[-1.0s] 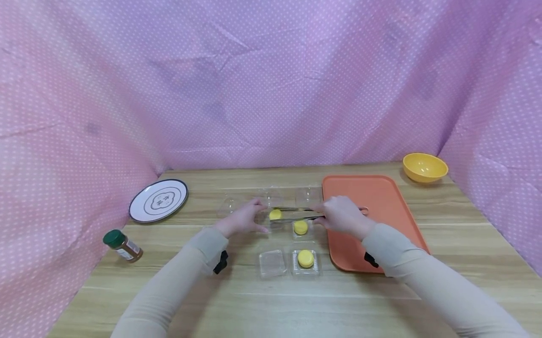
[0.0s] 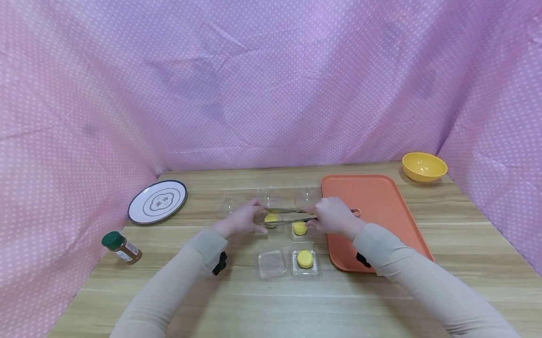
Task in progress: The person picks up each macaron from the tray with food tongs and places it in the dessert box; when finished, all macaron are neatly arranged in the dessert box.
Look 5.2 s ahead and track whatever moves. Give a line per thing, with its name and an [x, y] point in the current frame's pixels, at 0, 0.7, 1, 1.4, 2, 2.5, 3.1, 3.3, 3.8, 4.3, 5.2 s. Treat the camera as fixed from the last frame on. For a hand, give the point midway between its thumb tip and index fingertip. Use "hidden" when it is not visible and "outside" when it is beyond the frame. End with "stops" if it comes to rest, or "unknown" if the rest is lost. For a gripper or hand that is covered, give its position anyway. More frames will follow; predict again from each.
metal food tongs: [312, 215] [322, 216] [331, 219] [344, 221] [359, 226] [367, 230] [370, 233] [371, 233] [376, 236] [388, 235] [430, 246]
left hand: [265, 221] [266, 221] [266, 221] [267, 217] [269, 223] [268, 239] [266, 256] [266, 257] [267, 261] stops
right hand: [302, 219] [312, 218] [323, 221] [333, 225] [350, 230] [359, 235] [362, 237] [363, 237] [366, 238] [380, 238] [424, 250]

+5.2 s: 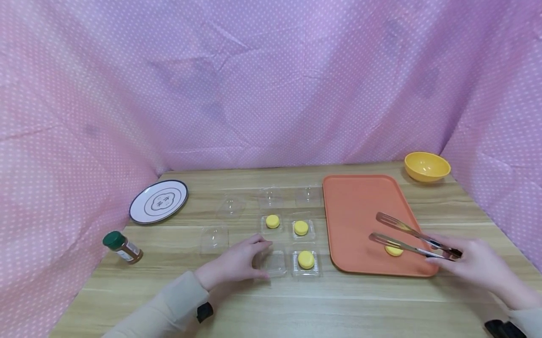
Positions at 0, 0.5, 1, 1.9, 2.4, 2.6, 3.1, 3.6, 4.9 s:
metal food tongs: [432, 247] [440, 253] [442, 253] [447, 253] [440, 251] [438, 250] [425, 249] [408, 245] [332, 252]
yellow macaron: [394, 249] [394, 249] [394, 249] [391, 244] [385, 243] [383, 242] [371, 243] [355, 239] [287, 256]
right hand: [426, 251] [437, 258] [440, 260] [439, 258] [435, 255] [433, 254] [420, 254] [401, 249] [326, 255]

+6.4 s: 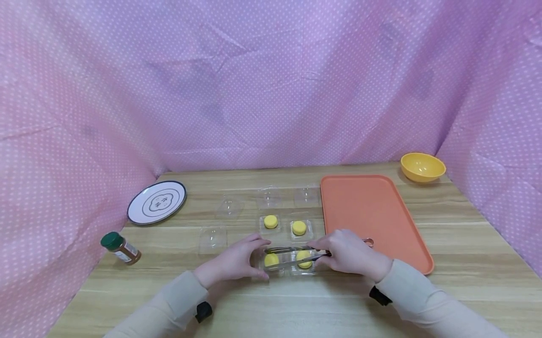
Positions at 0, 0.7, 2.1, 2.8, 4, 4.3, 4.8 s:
metal food tongs: [317, 252] [322, 250] [400, 217] [439, 218] [440, 227] stops
right hand: [309, 258] [314, 254] [395, 215] [440, 213] [441, 220] [441, 220] [446, 222]

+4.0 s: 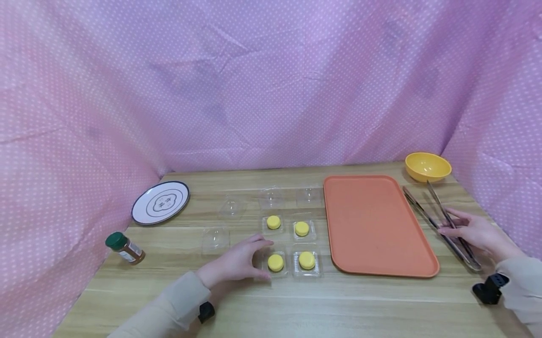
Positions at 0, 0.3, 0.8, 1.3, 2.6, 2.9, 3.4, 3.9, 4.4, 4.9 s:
clear plastic dome lid: [216, 240] [216, 240] [216, 240] [216, 240] [216, 240] [216, 240] [216, 240] [217, 240] [209, 238] [204, 225]
left hand: [270, 264] [270, 264] [270, 264] [271, 263] [237, 247] [226, 245] [226, 254] [224, 251] [210, 239] [203, 227]
right hand: [446, 221] [447, 221] [452, 223] [447, 214] [359, 240] [343, 240] [328, 232] [315, 233] [307, 235] [306, 236]

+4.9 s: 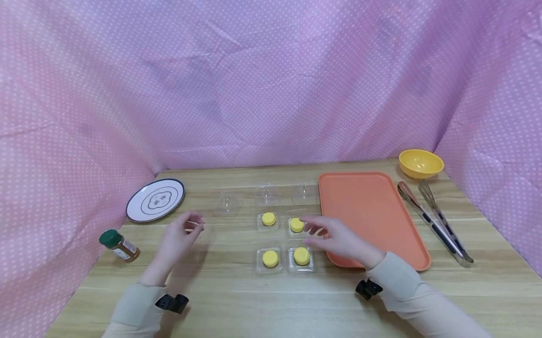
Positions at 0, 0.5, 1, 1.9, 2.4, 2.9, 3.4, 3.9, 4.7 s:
clear plastic dome lid: [199, 222] [217, 211] [252, 201] [285, 207] [290, 220] [296, 236] [301, 250] [301, 254] [301, 256]
left hand: [198, 224] [215, 215] [244, 210] [274, 215] [279, 222] [287, 238] [291, 248] [294, 252] [292, 258]
right hand: [300, 232] [299, 222] [294, 216] [290, 218] [291, 225] [298, 240] [303, 249] [303, 254] [303, 259]

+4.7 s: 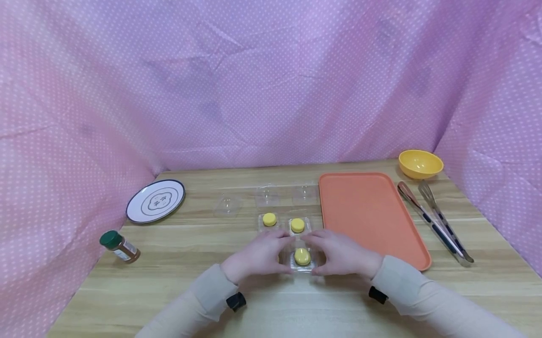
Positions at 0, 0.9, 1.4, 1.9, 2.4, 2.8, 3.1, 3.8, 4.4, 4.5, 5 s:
left hand: [293, 258] [295, 259] [297, 261] [298, 263] [297, 261] [296, 259] [291, 247] [256, 220] [237, 209] stops

